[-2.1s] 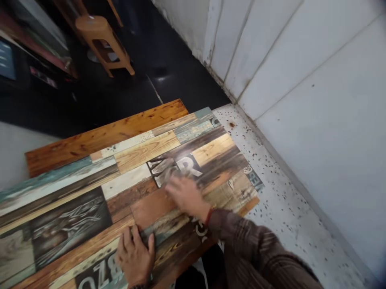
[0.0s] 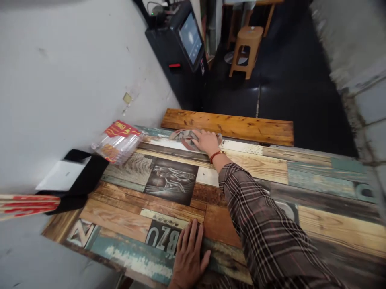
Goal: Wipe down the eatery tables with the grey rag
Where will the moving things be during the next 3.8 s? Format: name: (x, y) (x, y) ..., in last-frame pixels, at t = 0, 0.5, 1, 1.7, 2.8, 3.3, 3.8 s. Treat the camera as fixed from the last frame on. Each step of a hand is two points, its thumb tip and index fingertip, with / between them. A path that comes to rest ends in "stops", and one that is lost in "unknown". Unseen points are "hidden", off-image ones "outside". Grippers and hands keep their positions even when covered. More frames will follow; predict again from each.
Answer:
grey rag: (192, 139) (360, 229) outside outside outside outside (240, 280)
wooden bench: (187, 249) (187, 249) (187, 249) (187, 249) hidden hidden outside
left hand: (204, 245)/(204, 224) (212, 244)/(207, 221) (222, 255)/(214, 229) (223, 253)/(215, 228) unknown
right hand: (196, 139)/(198, 131) (354, 238)/(374, 231) outside outside outside outside outside/(235, 270)

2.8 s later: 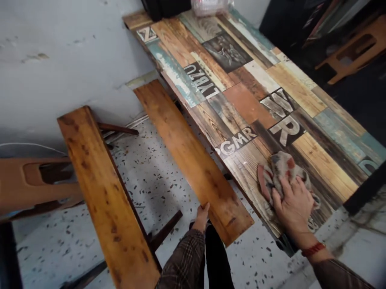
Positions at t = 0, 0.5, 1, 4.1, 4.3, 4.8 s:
grey rag: (285, 177) (281, 178) (224, 112) (266, 137) (285, 61) (344, 86)
right hand: (273, 189)/(277, 175) (272, 192)/(279, 176) (218, 125)/(223, 111) (275, 159)/(263, 151) (289, 71)/(281, 61) (348, 105)/(343, 92)

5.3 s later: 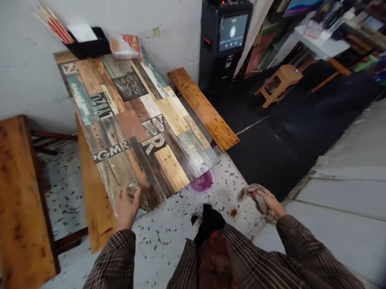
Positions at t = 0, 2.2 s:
left hand: (138, 189)/(127, 185) (193, 132)/(184, 122)

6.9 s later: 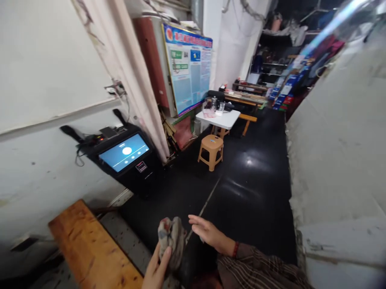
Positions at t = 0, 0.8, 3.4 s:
grey rag: (171, 241) (264, 156) (276, 84)
left hand: (171, 247)/(171, 235) (259, 155)/(253, 158) (268, 92)/(267, 95)
right hand: (192, 227)/(188, 218) (271, 151)/(264, 154) (277, 81)/(274, 84)

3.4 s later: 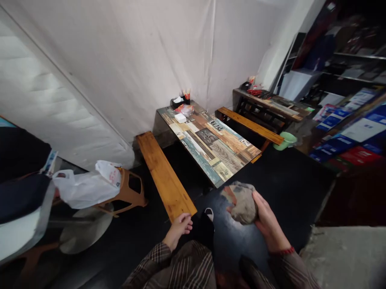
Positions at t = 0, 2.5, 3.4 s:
grey rag: (241, 202) (263, 124) (224, 123)
left hand: (193, 213)/(193, 215) (211, 165)/(205, 170) (234, 144)/(227, 144)
right hand: (252, 191)/(243, 186) (260, 127)/(258, 126) (229, 126)/(225, 125)

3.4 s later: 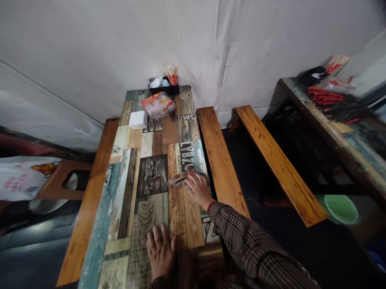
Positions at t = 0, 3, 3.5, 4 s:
grey rag: (184, 177) (127, 148) (129, 106) hidden
left hand: (171, 239)/(162, 228) (45, 167)/(58, 160) (66, 164)/(75, 161) (92, 125)/(97, 122)
right hand: (187, 192)/(184, 183) (117, 160)/(122, 153) (120, 107)/(126, 103) unknown

